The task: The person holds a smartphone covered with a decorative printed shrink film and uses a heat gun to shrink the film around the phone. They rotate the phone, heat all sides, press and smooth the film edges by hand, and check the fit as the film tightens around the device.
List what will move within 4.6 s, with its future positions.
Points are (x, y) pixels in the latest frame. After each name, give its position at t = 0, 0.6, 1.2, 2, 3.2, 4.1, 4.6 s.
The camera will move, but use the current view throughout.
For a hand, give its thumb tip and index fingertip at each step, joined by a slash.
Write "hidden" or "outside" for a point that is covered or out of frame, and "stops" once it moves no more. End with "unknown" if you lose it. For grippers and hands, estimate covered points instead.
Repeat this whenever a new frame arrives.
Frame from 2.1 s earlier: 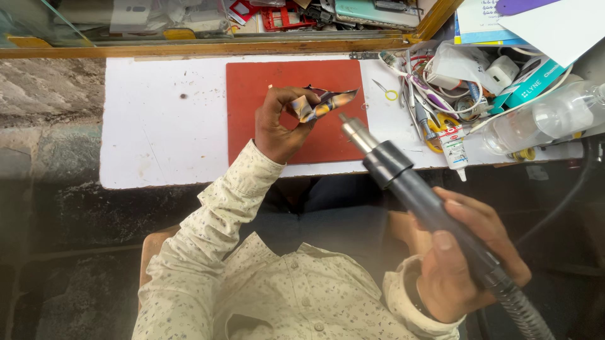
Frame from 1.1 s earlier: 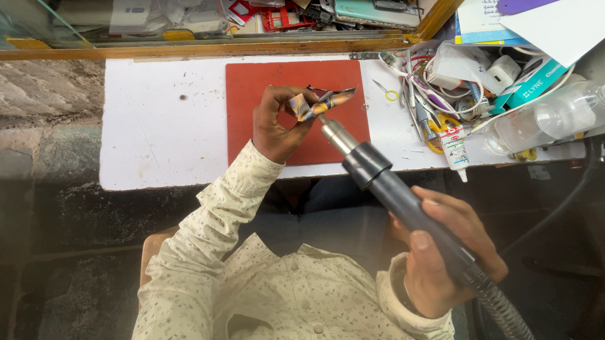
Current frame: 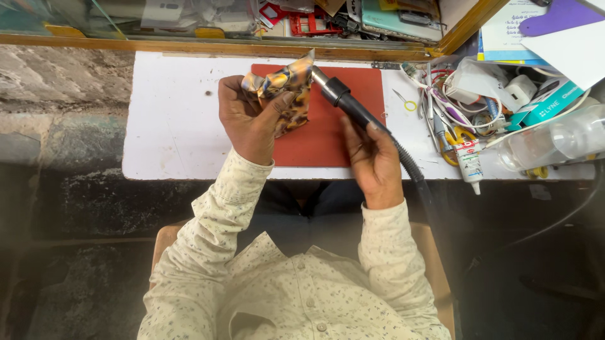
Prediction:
smartphone wrapped in printed film: (284, 93) (266, 98) (200, 143) (279, 218) (271, 228) (264, 232) (266, 234)
black heat gun with hose: (352, 108) (336, 122) (306, 109) (310, 113) stops
left hand: (285, 94)/(256, 84) (266, 99)/(231, 93) (202, 144)/(156, 146) (281, 225)/(262, 216) (244, 214)/(248, 214) (270, 210)/(264, 207) (266, 214)/(262, 215)
right hand: (373, 124)/(362, 116) (340, 162)/(367, 136) (322, 145)/(331, 114) (295, 209)/(289, 196) (290, 212)/(289, 212) (278, 208)/(275, 206) (278, 211)/(275, 213)

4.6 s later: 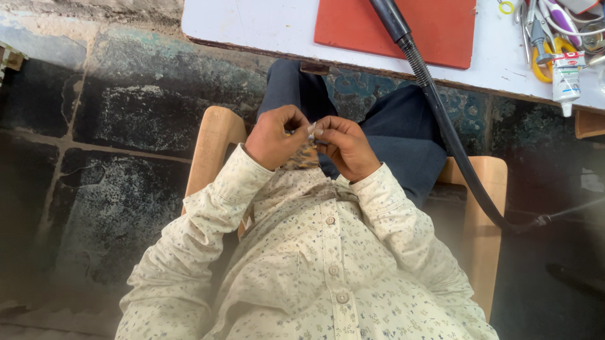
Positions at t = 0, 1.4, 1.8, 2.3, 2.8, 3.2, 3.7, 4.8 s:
smartphone wrapped in printed film: (304, 150) (310, 150) (304, 144) (294, 124) outside outside outside (377, 4)
black heat gun with hose: (386, 9) (386, 9) (386, 9) (386, 9) (369, 1) outside (518, 47) (451, 132)
left hand: (309, 127)/(303, 129) (310, 147)/(309, 142) (307, 156)/(303, 123) (289, 128)/(279, 119) outside outside outside (377, 23)/(370, 5)
right hand: (320, 130)/(316, 131) (317, 132)/(313, 134) (320, 130)/(313, 122) (429, 93)/(415, 90) (386, 67)/(419, 44) (455, 40)/(443, 23) (572, 121)/(572, 68) (451, 173)/(479, 150)

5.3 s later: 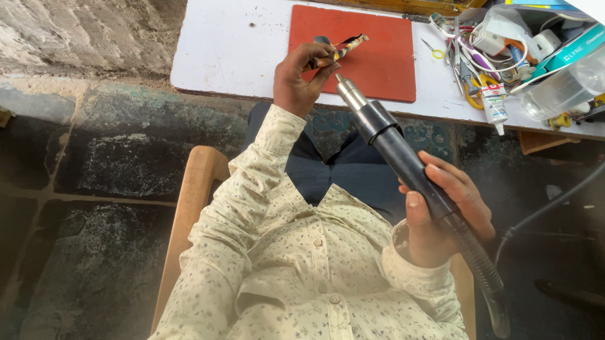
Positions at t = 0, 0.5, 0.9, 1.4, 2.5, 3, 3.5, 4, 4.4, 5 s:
smartphone wrapped in printed film: (337, 54) (336, 52) (335, 50) (335, 49) (301, 206) (304, 204) (302, 205) (301, 206) (301, 208) (301, 211)
black heat gun with hose: (395, 149) (395, 149) (404, 140) (407, 139) (355, 129) (322, 137) (311, 147) (309, 148) (305, 153) (303, 154)
left hand: (337, 67)/(328, 55) (335, 65)/(326, 53) (334, 64)/(324, 52) (334, 63)/(324, 48) (300, 199)/(297, 187) (302, 192)/(300, 193) (300, 195)/(297, 194) (301, 195)/(299, 197) (300, 194)/(296, 201) (298, 201)/(295, 207)
right hand: (410, 190)/(430, 169) (411, 189)/(431, 163) (420, 181)/(437, 159) (422, 179)/(438, 158) (365, 174)/(376, 158) (316, 189)/(331, 172) (310, 198)/(328, 175) (307, 198)/(326, 174) (305, 201)/(321, 174) (304, 204)/(319, 175)

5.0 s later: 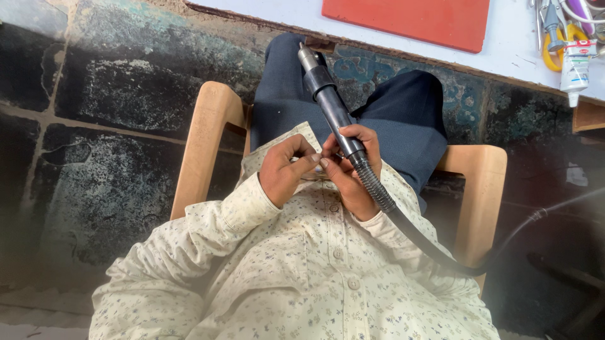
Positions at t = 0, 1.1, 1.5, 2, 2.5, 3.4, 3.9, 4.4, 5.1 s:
smartphone wrapped in printed film: (317, 169) (323, 168) (312, 158) (422, 25) outside outside outside outside outside
black heat gun with hose: (332, 107) (355, 103) (367, 110) outside outside outside outside outside (458, 84)
left hand: (315, 157)/(311, 163) (331, 177)/(327, 158) (320, 164)/(321, 129) (432, 29)/outside outside outside outside outside outside
right hand: (321, 162)/(342, 131) (355, 150)/(370, 126) (386, 162)/(393, 139) (418, 46)/(481, 28) outside outside outside outside (463, 148)/(493, 95)

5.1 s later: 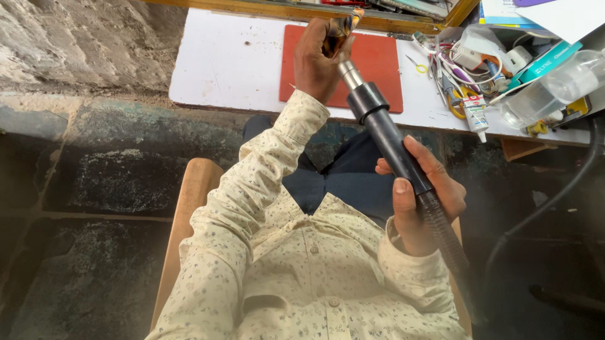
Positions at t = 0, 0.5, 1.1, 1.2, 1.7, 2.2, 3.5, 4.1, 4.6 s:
black heat gun with hose: (385, 132) (393, 127) (393, 128) (395, 123) (395, 127) (403, 122) (404, 117) (399, 116) (403, 112)
right hand: (399, 177)/(413, 137) (406, 171)/(421, 135) (410, 174)/(423, 137) (412, 174)/(424, 138) (414, 173)/(426, 138) (422, 174)/(432, 133) (423, 163)/(433, 129) (419, 163)/(428, 128) (419, 160)/(430, 125)

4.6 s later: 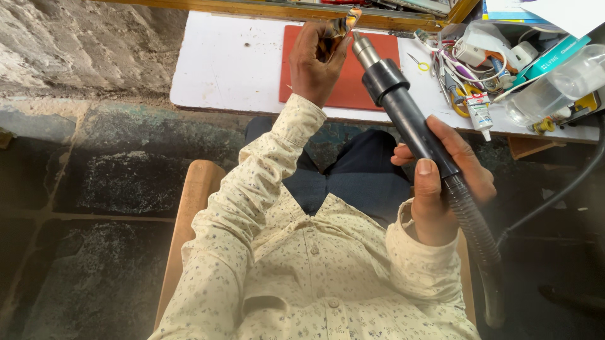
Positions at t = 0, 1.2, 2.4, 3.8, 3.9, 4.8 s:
smartphone wrapped in printed film: (337, 33) (335, 57) (308, 210) (308, 214) (302, 219) (297, 224)
black heat gun with hose: (403, 111) (460, 89) (306, 159) (307, 156) (302, 161) (296, 156)
left hand: (348, 38)/(332, 37) (341, 50)/(330, 50) (307, 208)/(310, 206) (315, 222)/(299, 199) (309, 227)/(297, 203) (279, 182)/(292, 177)
right hand: (420, 160)/(431, 125) (453, 157)/(476, 123) (317, 202)/(319, 180) (323, 210)/(324, 187) (314, 212)/(315, 190) (301, 200)/(308, 181)

